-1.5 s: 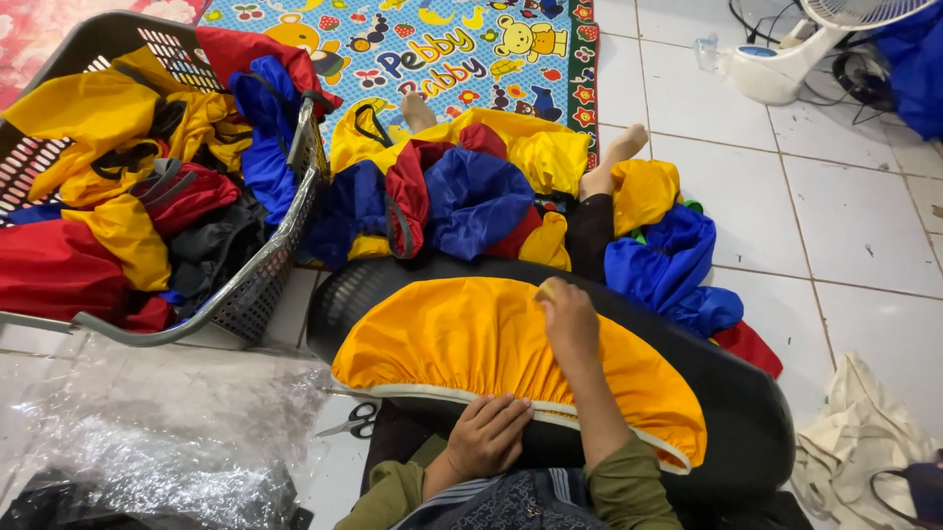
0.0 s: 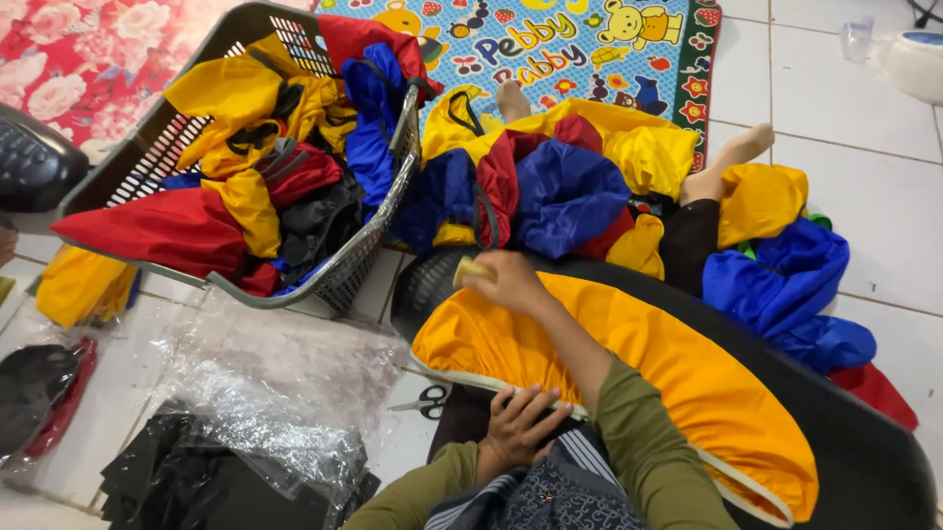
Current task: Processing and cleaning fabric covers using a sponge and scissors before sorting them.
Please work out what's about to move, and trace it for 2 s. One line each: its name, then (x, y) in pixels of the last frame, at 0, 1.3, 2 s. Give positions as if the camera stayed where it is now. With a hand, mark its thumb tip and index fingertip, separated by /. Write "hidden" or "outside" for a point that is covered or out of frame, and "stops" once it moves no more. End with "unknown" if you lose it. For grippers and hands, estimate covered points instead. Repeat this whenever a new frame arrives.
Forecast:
small yellow sponge: (471, 271) (701, 308) (631, 387)
right hand: (472, 287)/(480, 280) (672, 315)/(692, 322) (634, 397)/(650, 398)

